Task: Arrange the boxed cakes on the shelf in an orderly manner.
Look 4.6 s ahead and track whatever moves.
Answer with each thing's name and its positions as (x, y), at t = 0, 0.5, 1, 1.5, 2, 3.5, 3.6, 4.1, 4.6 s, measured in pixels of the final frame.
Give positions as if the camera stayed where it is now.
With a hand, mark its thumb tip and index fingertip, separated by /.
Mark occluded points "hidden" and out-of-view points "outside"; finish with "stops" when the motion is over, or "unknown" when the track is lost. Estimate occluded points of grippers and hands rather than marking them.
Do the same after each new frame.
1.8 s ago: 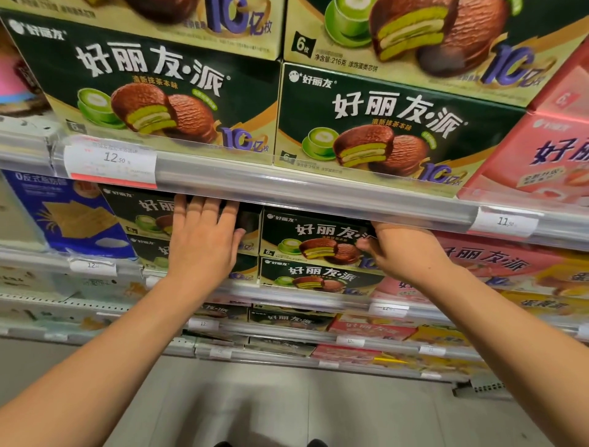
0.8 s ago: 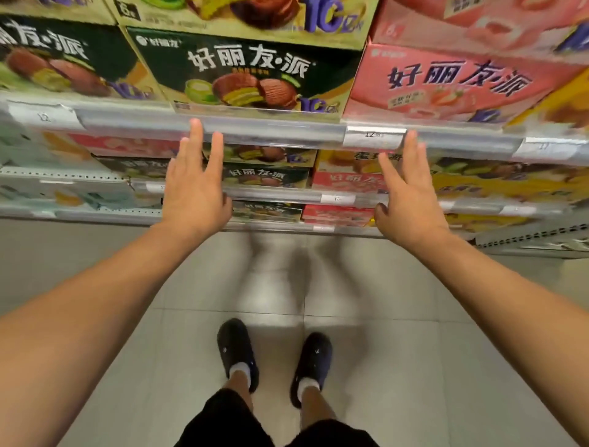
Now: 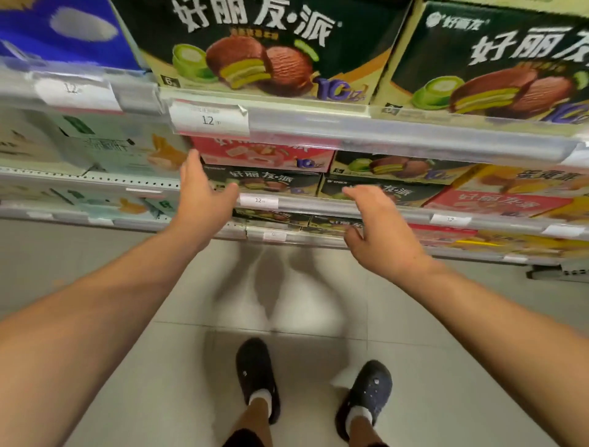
pink strawberry pie box: (262, 154) (246, 152) (241, 155) (279, 245) outside outside outside outside outside
yellow egg-yolk pie box: (529, 180) (529, 180) (529, 180) (529, 180) (529, 180) (529, 180) (529, 180) (536, 183) (571, 207)
left hand: (233, 183)/(203, 149) (218, 161)/(200, 143) (211, 159)/(198, 135) (226, 246)/(207, 208) (574, 383)/(566, 320) outside/(575, 217) (556, 248)/(561, 189) (502, 181)/(491, 180) (534, 244)/(534, 199)
right hand: (347, 229)/(343, 187) (310, 166)/(312, 171) (308, 170)/(310, 165) (350, 273)/(349, 218) outside outside outside outside outside

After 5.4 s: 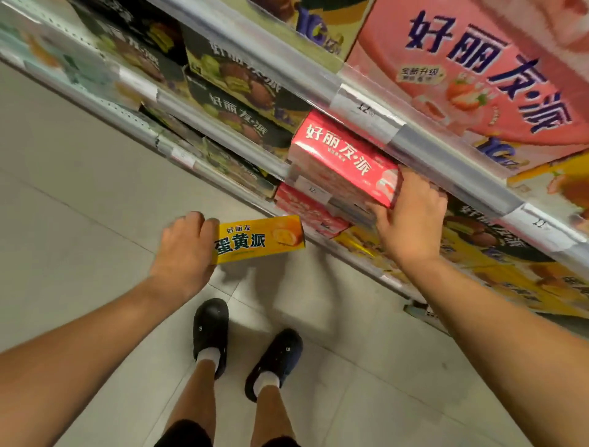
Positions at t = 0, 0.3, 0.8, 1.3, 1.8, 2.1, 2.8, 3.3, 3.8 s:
pink strawberry pie box: (344, 166) (352, 157) (355, 149) (354, 150) (368, 160) stops
yellow egg-yolk pie box: (248, 240) (262, 240) (266, 248) (269, 253) (305, 266) (402, 314) (521, 378) (501, 369) (517, 364)
green matcha pie box: (485, 230) (485, 230) (485, 230) (485, 230) (485, 230) (485, 230) (485, 230) (478, 232) (481, 248)
left hand: (204, 271)/(207, 234) (224, 271)/(222, 230) (231, 277)/(230, 233) (233, 284)/(232, 240) (271, 280)/(280, 236) (379, 325)/(397, 280) (470, 273)/(493, 236) (459, 225)/(448, 220) (469, 249)/(466, 225)
right hand: (374, 202)/(396, 180) (388, 179)/(402, 199) (405, 183)/(403, 197) (402, 185)/(403, 200) (342, 277)/(368, 226) (406, 359)/(446, 307) (556, 423)/(584, 392) (533, 408)/(559, 373) (551, 403)/(578, 365)

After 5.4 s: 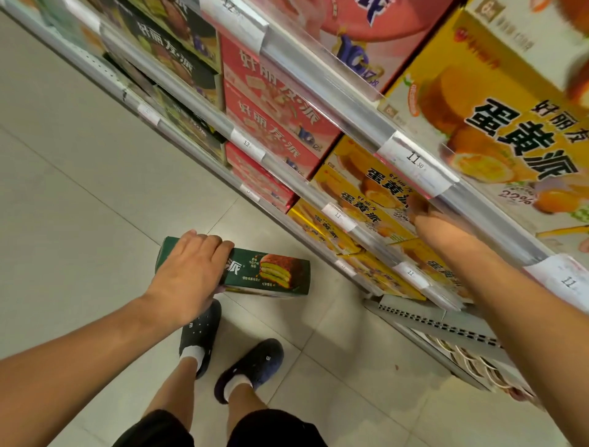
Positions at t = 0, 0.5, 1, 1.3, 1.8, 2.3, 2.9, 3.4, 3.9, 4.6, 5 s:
green matcha pie box: (235, 270) (240, 269) (233, 276) (235, 286) (76, 300) outside outside outside outside outside outside
left hand: (221, 299)/(225, 252) (226, 296)/(231, 251) (220, 302)/(225, 257) (219, 319)/(224, 265) (11, 342)/outside outside outside outside outside outside outside

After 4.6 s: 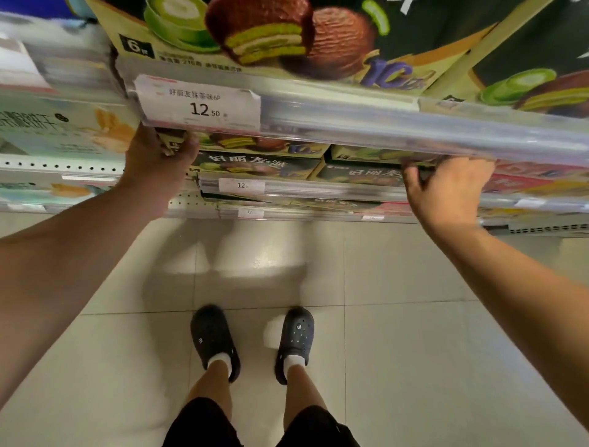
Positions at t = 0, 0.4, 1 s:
left hand: (197, 134)/(180, 122) (184, 135)/(179, 125) (181, 133)/(176, 126)
right hand: (413, 157)/(440, 175) (415, 142)/(412, 152) (406, 141)/(402, 155)

